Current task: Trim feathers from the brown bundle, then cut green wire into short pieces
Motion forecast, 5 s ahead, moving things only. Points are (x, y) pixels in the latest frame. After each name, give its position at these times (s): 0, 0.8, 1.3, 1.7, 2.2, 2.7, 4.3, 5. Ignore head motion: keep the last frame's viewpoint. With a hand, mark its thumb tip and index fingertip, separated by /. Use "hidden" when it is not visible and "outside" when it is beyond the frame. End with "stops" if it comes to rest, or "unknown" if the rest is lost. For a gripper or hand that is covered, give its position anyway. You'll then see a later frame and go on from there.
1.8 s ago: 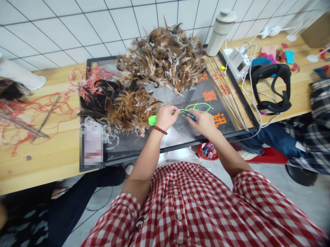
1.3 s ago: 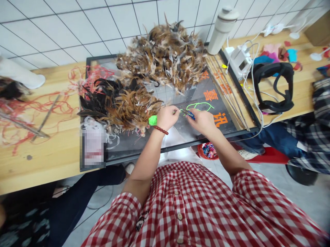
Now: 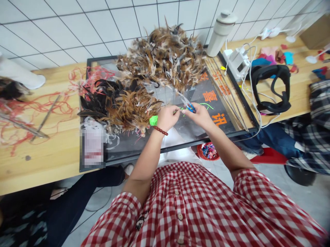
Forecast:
blue-handled thread snips: (190, 107) (206, 109) (188, 107) (218, 96) (192, 120) (185, 115) (206, 102) (186, 121)
bundle of neon green wire: (154, 121) (153, 118) (151, 118) (152, 118) (152, 118) (152, 118) (181, 109) (178, 113)
right hand: (181, 110)/(184, 111) (202, 112)/(204, 111) (182, 109)/(188, 112) (210, 100)/(213, 98) (190, 121)/(192, 118) (186, 119)/(188, 117) (199, 104)/(201, 107) (185, 124)/(187, 120)

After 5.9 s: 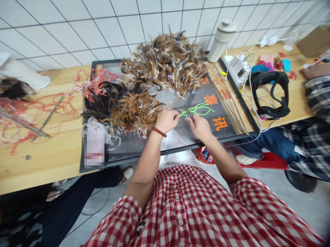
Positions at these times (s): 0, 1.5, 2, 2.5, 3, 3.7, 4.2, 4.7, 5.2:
blue-handled thread snips: (191, 118) (189, 122) (188, 120) (192, 113) (224, 100) (194, 123) (192, 120) (189, 118) (217, 103)
right hand: (188, 118)/(190, 120) (188, 124)/(191, 122) (188, 121)/(191, 123) (187, 114)/(192, 117) (218, 100)/(220, 103) (193, 125)/(195, 122) (192, 123)/(195, 123) (185, 120)/(186, 122) (211, 105)/(213, 106)

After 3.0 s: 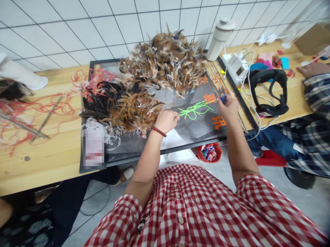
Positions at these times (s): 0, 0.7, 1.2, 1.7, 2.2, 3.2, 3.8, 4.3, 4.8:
blue-handled thread snips: (223, 98) (194, 122) (191, 119) (188, 117) (216, 102) (189, 121) (192, 118) (215, 103) (191, 124)
right hand: (217, 99)/(219, 101) (192, 124)/(195, 120) (191, 122)/(194, 122) (184, 119)/(186, 121) (210, 104)/(212, 104) (189, 124)/(192, 124) (187, 120)/(187, 112) (211, 104)/(213, 105) (189, 126)/(191, 122)

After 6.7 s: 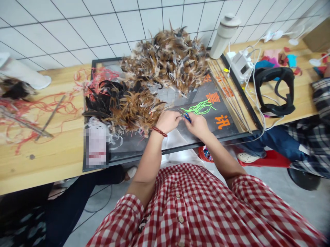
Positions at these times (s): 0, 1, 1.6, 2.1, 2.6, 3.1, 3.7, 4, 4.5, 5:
blue-handled thread snips: (187, 117) (191, 124) (188, 122) (188, 122) (185, 122) (185, 122) (185, 118) (193, 111) (210, 103) (197, 121)
right hand: (184, 119)/(185, 118) (188, 126)/(191, 124) (188, 125)/(190, 123) (188, 126)/(190, 123) (183, 125)/(188, 125) (183, 124)/(189, 125) (183, 119)/(184, 118) (189, 114)/(194, 117) (208, 106)/(209, 108) (195, 123)/(196, 117)

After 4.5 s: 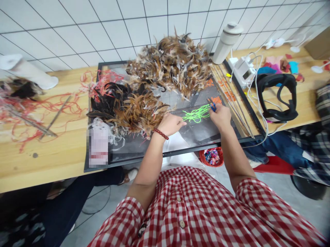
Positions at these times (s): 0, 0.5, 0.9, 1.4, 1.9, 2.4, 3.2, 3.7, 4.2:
blue-handled thread snips: (212, 106) (199, 125) (190, 125) (189, 124) (190, 119) (218, 106) (194, 129) (192, 126) (187, 125)
right hand: (210, 110)/(211, 111) (197, 127)/(198, 120) (190, 128)/(191, 125) (189, 127)/(191, 127) (185, 121)/(188, 123) (215, 107)/(214, 110) (192, 130)/(194, 128) (191, 129)/(194, 128) (187, 127)/(191, 129)

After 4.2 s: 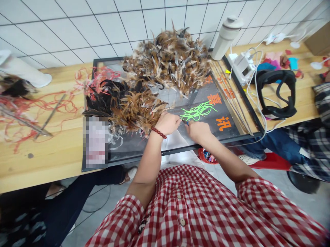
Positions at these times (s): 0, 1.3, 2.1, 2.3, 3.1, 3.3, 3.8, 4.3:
blue-handled thread snips: (186, 123) (193, 123) (190, 120) (190, 122) (189, 118) (190, 117) (212, 102) (190, 121)
right hand: (186, 126)/(190, 127) (193, 126)/(196, 127) (191, 123)/(192, 118) (191, 123)/(193, 120) (185, 120)/(184, 116) (187, 117)/(187, 119) (211, 104)/(214, 104) (191, 123)/(189, 118)

